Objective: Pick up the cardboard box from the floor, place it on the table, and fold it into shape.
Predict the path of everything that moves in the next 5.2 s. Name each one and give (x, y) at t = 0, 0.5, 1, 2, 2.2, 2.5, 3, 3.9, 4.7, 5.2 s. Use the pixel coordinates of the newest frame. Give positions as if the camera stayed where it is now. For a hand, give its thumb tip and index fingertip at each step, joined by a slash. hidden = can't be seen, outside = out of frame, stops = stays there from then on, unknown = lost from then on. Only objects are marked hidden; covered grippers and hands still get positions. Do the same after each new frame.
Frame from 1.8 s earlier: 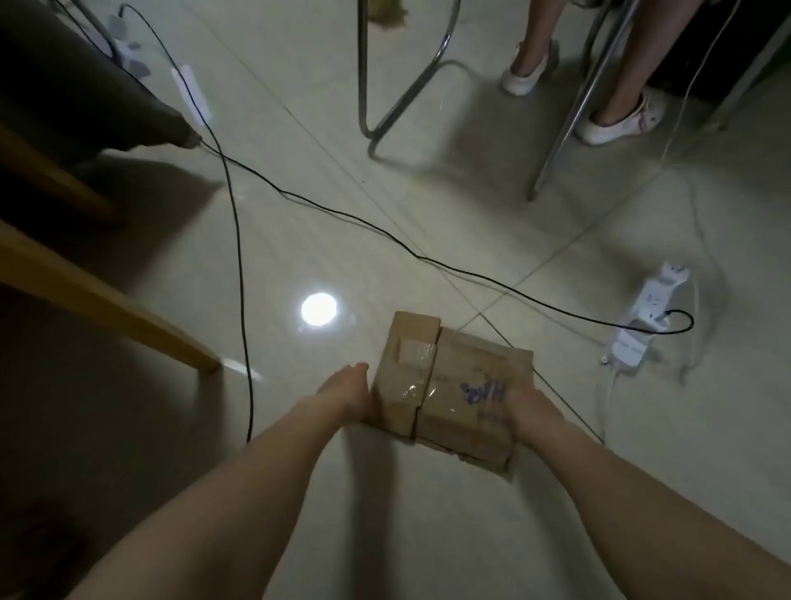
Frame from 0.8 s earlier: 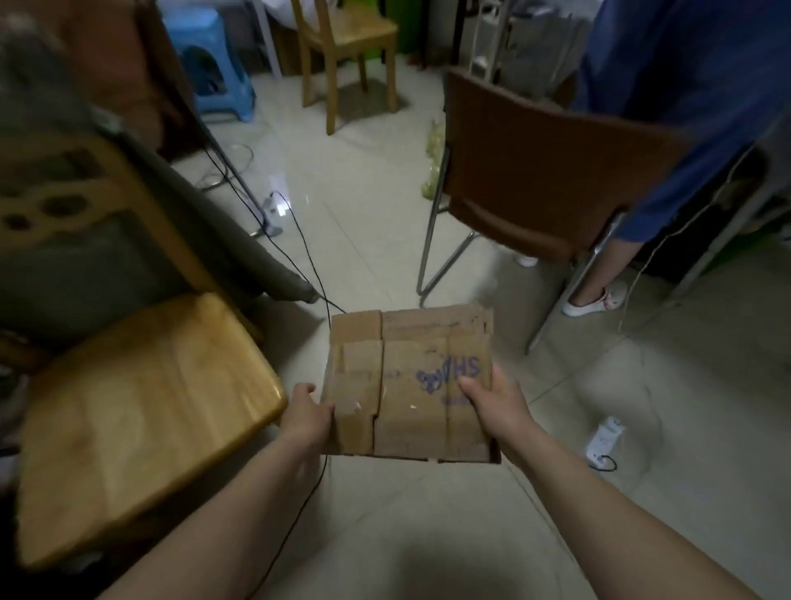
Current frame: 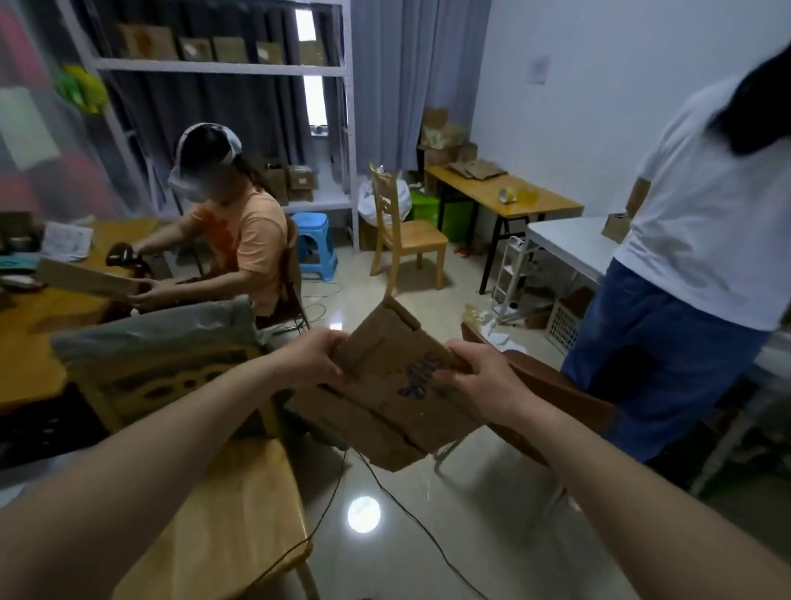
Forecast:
small brown cardboard box: (387, 386) (389, 262) (407, 211) (424, 175) (427, 176) (443, 170) (458, 144) (485, 140) (500, 156) (501, 168)
left hand: (352, 382)/(367, 353) (364, 260)/(375, 256) (388, 206)/(388, 201) (410, 174)/(414, 177) (413, 171)/(418, 175) (433, 162)/(437, 159) (462, 135)/(463, 148) (489, 132)/(492, 144) (492, 156)/(495, 157) (494, 166)/(503, 164)
right hand: (434, 369)/(434, 372) (425, 255)/(421, 252) (432, 209)/(429, 208) (445, 158)/(445, 165) (443, 169)/(443, 167) (454, 161)/(456, 164) (466, 149)/(465, 147) (486, 143)/(486, 139) (506, 155)/(504, 156) (511, 164)/(511, 166)

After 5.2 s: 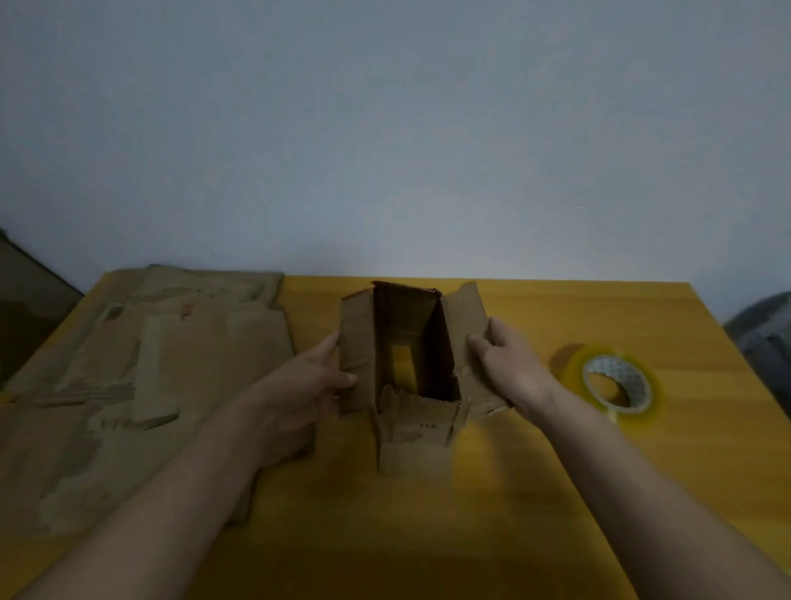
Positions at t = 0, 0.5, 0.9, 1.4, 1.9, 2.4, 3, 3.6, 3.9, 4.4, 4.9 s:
small brown cardboard box: (417, 371) (434, 435) (428, 507) (443, 468) (442, 493) (451, 491) (448, 498) (448, 495) (449, 489) (450, 501) (446, 494)
left hand: (360, 381)/(366, 327) (368, 528)/(375, 416) (347, 592)/(345, 473) (362, 501)/(371, 425) (364, 509)/(376, 444) (404, 558)/(431, 511) (436, 548)/(413, 464) (443, 550)/(399, 447) (363, 527)/(326, 455) outside/(438, 475) (478, 587)/(436, 471)
right hand: (468, 331)/(464, 337) (536, 440)/(522, 427) (515, 515)/(504, 514) (509, 466)/(496, 473) (505, 465)/(497, 480) (513, 469)/(509, 427) (453, 533)/(480, 419) (439, 527)/(454, 437) (438, 530)/(454, 438) (453, 520)/(470, 432) (436, 551)/(457, 473)

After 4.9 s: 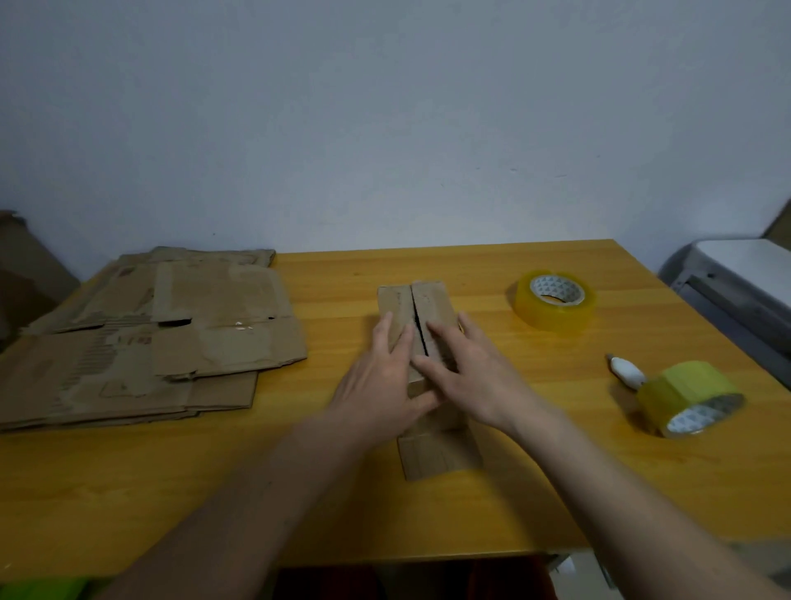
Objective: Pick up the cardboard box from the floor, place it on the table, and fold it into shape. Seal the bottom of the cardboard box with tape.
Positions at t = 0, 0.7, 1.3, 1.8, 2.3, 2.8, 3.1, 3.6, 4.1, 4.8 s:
small brown cardboard box: (424, 369) (432, 376) (475, 371) (479, 370) (474, 377) stops
thinner yellowish tape roll: (690, 398) (690, 398) (693, 397) (682, 373) (530, 308) (506, 314) (504, 312) (479, 305) stops
left hand: (450, 389)/(411, 316) (487, 412)/(472, 321) (566, 391)/(530, 316) (559, 365)/(516, 312) (474, 332)/(479, 318) (462, 313)/(461, 320) (440, 319)/(442, 320) (414, 320)/(417, 321) (390, 335)/(400, 337) (364, 343)/(365, 347)
right hand: (413, 355)/(427, 314) (469, 336)/(465, 324) (727, 397)/(711, 331) (706, 383)/(689, 357) (556, 304)/(551, 291) (522, 315)/(527, 291) (538, 322)/(528, 281) (508, 310)/(506, 290) (508, 295)/(491, 286) (503, 298)/(505, 275)

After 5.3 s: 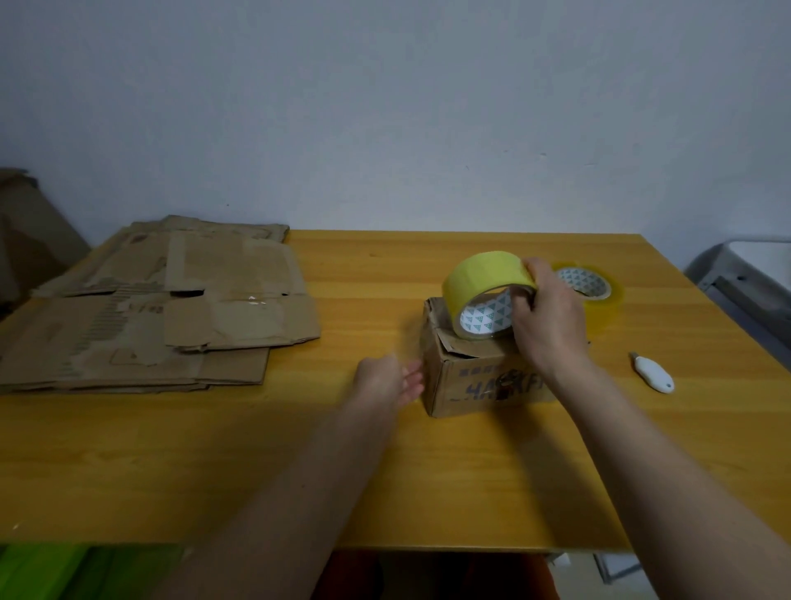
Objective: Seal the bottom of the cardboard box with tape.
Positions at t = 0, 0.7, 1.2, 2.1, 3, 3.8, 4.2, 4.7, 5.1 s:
small brown cardboard box: (484, 364) (492, 365) (500, 364) (489, 364) (495, 356) (447, 315) (459, 311) stops
thinner yellowish tape roll: (488, 294) (492, 293) (501, 289) (521, 293) (601, 310) (520, 355) (510, 390) (496, 400) (500, 417)
left hand: (394, 361)/(395, 363) (487, 321)/(450, 273) (475, 337)/(454, 288) (516, 366)/(459, 273) (516, 364)/(462, 274) (484, 322)/(483, 288) (459, 328)/(474, 286) (499, 346)/(479, 281) (498, 368)/(480, 282)
right hand: (520, 286)/(515, 264) (517, 289)/(517, 279) (533, 279)/(520, 243) (541, 283)/(535, 299) (631, 307)/(613, 270) (535, 338)/(514, 350) (501, 352)/(499, 385) (490, 373)/(489, 398) (519, 354)/(517, 388)

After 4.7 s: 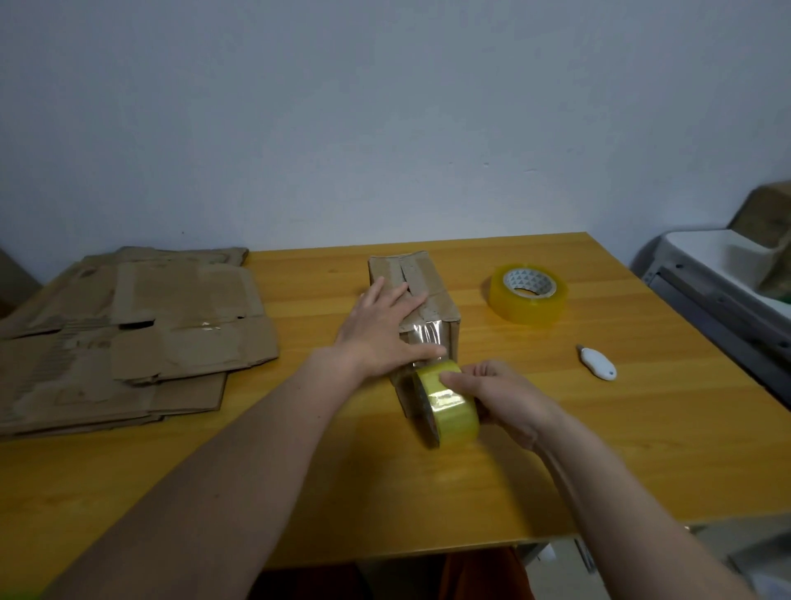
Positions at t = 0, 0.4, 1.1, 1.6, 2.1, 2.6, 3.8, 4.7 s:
thinner yellowish tape roll: (444, 403) (449, 419) (449, 419) (449, 419) (449, 419) (449, 419) (449, 419) (438, 414)
small white box cutter: (597, 362) (597, 362) (540, 366) (459, 324) (457, 318) (452, 346) hidden (513, 379)
left hand: (445, 350)/(425, 289) (446, 372)/(426, 291) (447, 373)/(431, 290) (436, 359)/(372, 320) (433, 367)/(398, 352) (431, 367)/(401, 349) (428, 367)/(401, 346) (416, 376)/(394, 356)
right hand: (435, 378)/(436, 401) (462, 357)/(462, 389) (526, 371)/(533, 357) (447, 324)/(448, 317) (458, 318)/(445, 295) (452, 352)/(450, 353) (432, 339)/(426, 298) (429, 353)/(439, 364)

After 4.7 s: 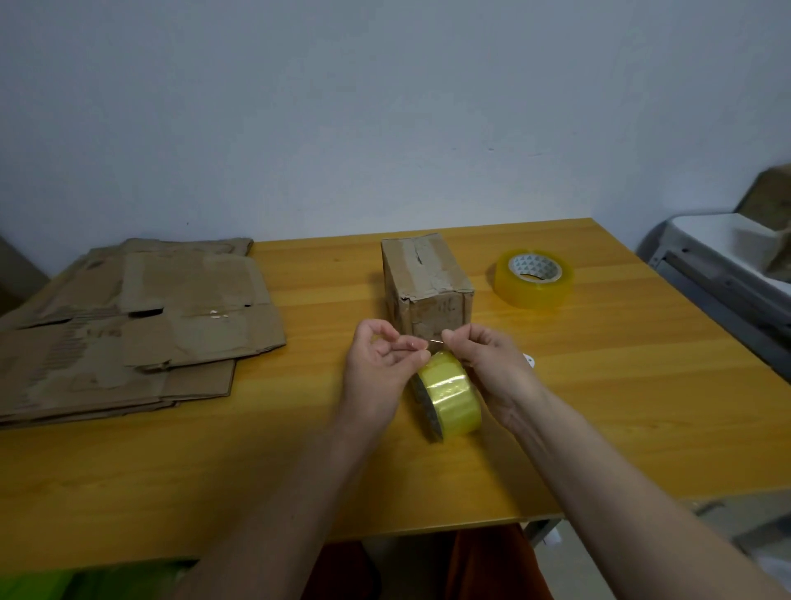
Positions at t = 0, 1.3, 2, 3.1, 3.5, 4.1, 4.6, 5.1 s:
small brown cardboard box: (426, 297) (426, 297) (426, 297) (392, 330) (393, 329) stops
thinner yellowish tape roll: (446, 396) (453, 385) (477, 399) (592, 375) stops
left hand: (424, 359)/(402, 338) (443, 358)/(437, 343) (473, 354)/(467, 355) (361, 342)/(374, 312) (391, 358)/(377, 313) (397, 344)/(383, 311) (393, 330)/(394, 318) (392, 329)/(399, 323)
right hand: (437, 335)/(447, 346) (455, 335)/(454, 351) (476, 353)/(479, 354) (391, 342)/(404, 319) (396, 360)/(410, 317) (423, 341)/(411, 315) (425, 334)/(401, 310) (399, 288)/(383, 272)

